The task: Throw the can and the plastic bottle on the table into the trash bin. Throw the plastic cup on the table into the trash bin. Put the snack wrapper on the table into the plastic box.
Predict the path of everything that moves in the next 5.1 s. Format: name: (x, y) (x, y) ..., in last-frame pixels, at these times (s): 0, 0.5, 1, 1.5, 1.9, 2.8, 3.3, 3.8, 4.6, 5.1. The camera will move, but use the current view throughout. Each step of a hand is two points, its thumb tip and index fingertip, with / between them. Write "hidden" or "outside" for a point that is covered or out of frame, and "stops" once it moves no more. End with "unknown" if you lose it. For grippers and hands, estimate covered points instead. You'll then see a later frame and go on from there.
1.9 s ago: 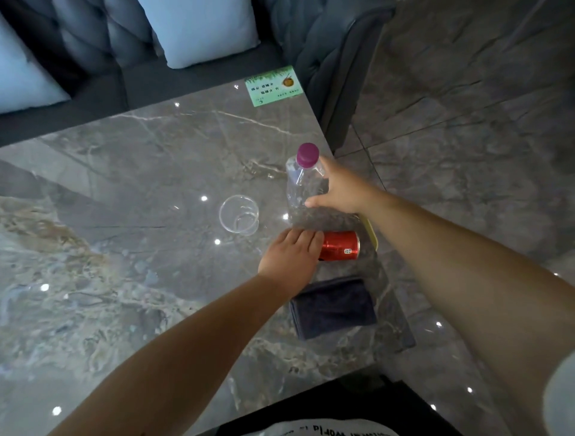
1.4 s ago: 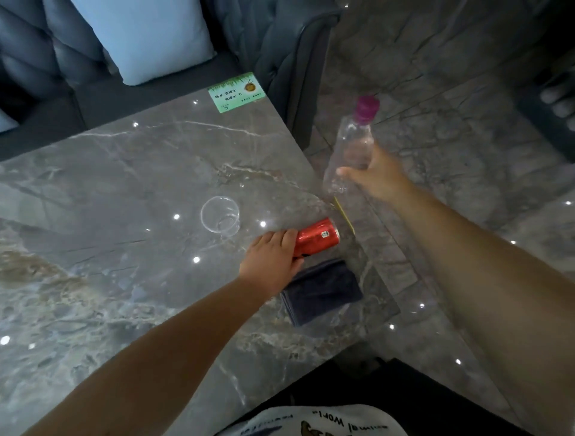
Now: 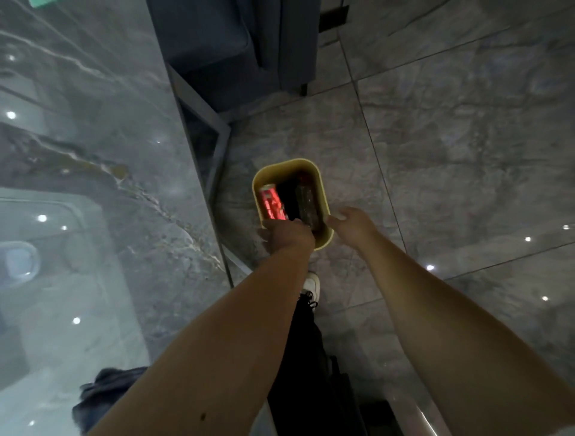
red drink can: (273, 205) (285, 247) (285, 247) (285, 247) (285, 247) (285, 247) hidden hidden hidden hidden
clear plastic cup: (13, 263) (13, 263) (13, 263) outside (184, 134) hidden hidden hidden hidden hidden
left hand: (295, 222)/(267, 224) (242, 334)/(255, 305) (120, 369)/(129, 322) (121, 370)/(131, 321) (119, 372)/(130, 320) (115, 371)/(126, 317) (114, 365)/(122, 316) outside outside outside
right hand: (324, 215)/(334, 213) (332, 235)/(327, 237) (68, 266)/(77, 207) outside (133, 176)/(179, 124) (333, 247)/(362, 232) (262, 284)/(284, 258) outside/(3, 342) outside outside

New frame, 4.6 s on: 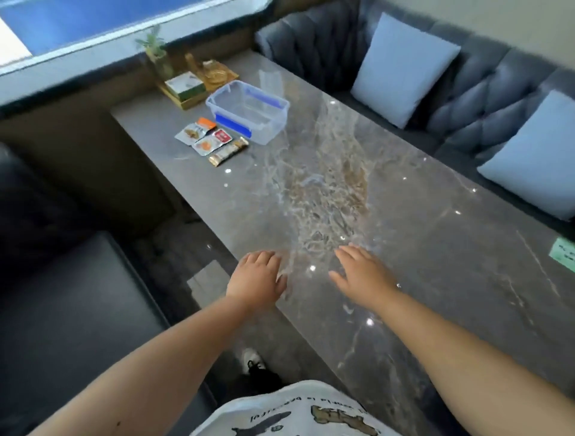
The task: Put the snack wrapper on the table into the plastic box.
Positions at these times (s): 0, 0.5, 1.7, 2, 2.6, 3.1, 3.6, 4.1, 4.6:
orange and white snack packet: (196, 131) (196, 131) (196, 131) (196, 131) (197, 127) (183, 74) (229, 93) (224, 83) (203, 49)
left hand: (285, 273)/(278, 255) (181, 222)/(175, 208) (191, 131)/(188, 128) (205, 132)/(202, 126) (204, 135)/(200, 124) (192, 82)/(188, 84) (237, 104)/(240, 103) (243, 113)/(232, 122) (215, 99)/(222, 102)
right hand: (330, 270)/(337, 246) (224, 213)/(235, 195) (207, 133)/(218, 135) (225, 115)/(234, 121) (282, 111)/(286, 127) (285, 118)/(286, 133) (280, 120)/(279, 133) stops

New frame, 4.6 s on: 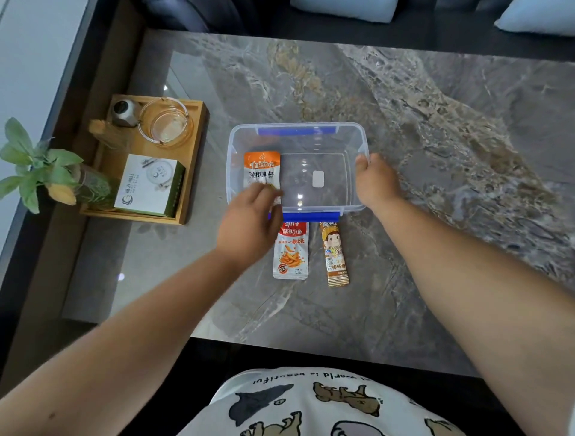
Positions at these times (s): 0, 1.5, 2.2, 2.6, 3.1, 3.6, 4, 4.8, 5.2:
red and white snack packet: (291, 250) (283, 263) (295, 178) (299, 180) (299, 169) stops
narrow brown cartoon snack bar: (334, 254) (334, 254) (334, 254) (334, 254) (334, 254) (327, 262) (324, 268) (318, 170) (328, 179)
left hand: (280, 205)/(279, 196) (285, 247)/(288, 248) (294, 168)/(288, 169) (294, 168)/(284, 172) (314, 206)/(301, 216) (328, 274)/(333, 251) (326, 261)/(313, 232) (319, 151)/(319, 163) (329, 165)/(324, 179)

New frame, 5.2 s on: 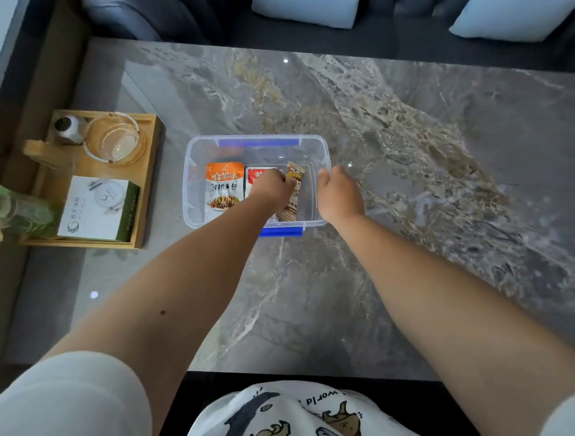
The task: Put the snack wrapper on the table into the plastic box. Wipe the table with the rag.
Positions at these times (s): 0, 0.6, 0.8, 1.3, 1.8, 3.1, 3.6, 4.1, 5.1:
left hand: (292, 178)/(287, 192) (297, 178)/(283, 189) (296, 177)/(282, 191) (264, 208)/(253, 199) (306, 257)/(300, 203) outside/(572, 328) outside outside outside
right hand: (326, 167)/(328, 180) (326, 168)/(328, 180) (326, 167)/(329, 179) (310, 183)/(318, 179) (342, 261)/(371, 218) outside outside outside outside

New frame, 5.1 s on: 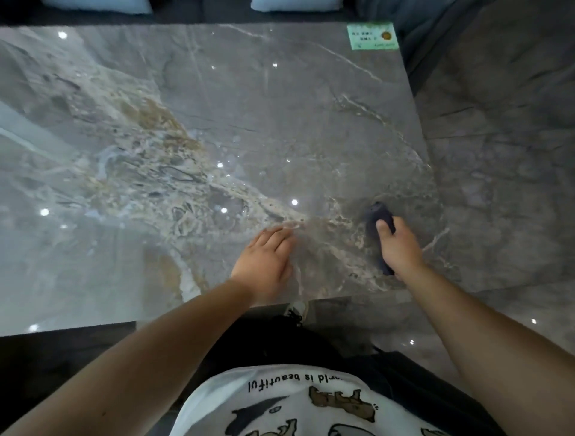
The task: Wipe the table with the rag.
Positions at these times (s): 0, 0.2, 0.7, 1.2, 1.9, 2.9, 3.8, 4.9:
dark blue folded rag: (383, 236) (312, 207) (108, 131) (72, 119) (102, 291) (128, 119) (169, 221) (188, 246)
left hand: (288, 261)/(291, 240) (199, 243)/(199, 226) (30, 246)/(12, 236) (29, 247)/(8, 236) (26, 246)/(8, 235) (79, 216)/(62, 200) (115, 204)/(101, 186) (118, 205)/(101, 187)
right hand: (380, 220)/(384, 223) (310, 187)/(304, 194) (103, 123)/(119, 129) (71, 130)/(72, 111) (104, 306)/(94, 291) (130, 131)/(127, 113) (178, 200)/(168, 207) (188, 266)/(181, 246)

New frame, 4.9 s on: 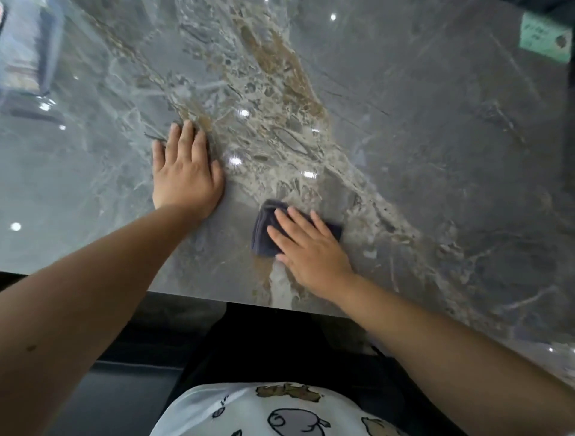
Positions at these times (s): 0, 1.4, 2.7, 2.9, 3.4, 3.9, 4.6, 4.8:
dark blue folded rag: (287, 231) (351, 212) (440, 160) (374, 230) (391, 261) (267, 249) (358, 207) (225, 201)
left hand: (215, 160)/(196, 130) (275, 177)/(265, 147) (319, 187)/(312, 156) (318, 187)/(311, 157) (249, 186)/(249, 153) (158, 195)/(151, 164) (139, 192)/(141, 161) (137, 192)/(142, 160)
right hand: (280, 252)/(274, 226) (342, 230)/(338, 205) (427, 170)/(433, 148) (359, 244)/(361, 219) (379, 270)/(392, 250) (246, 263)/(262, 238) (345, 205)/(370, 193) (212, 214)/(224, 187)

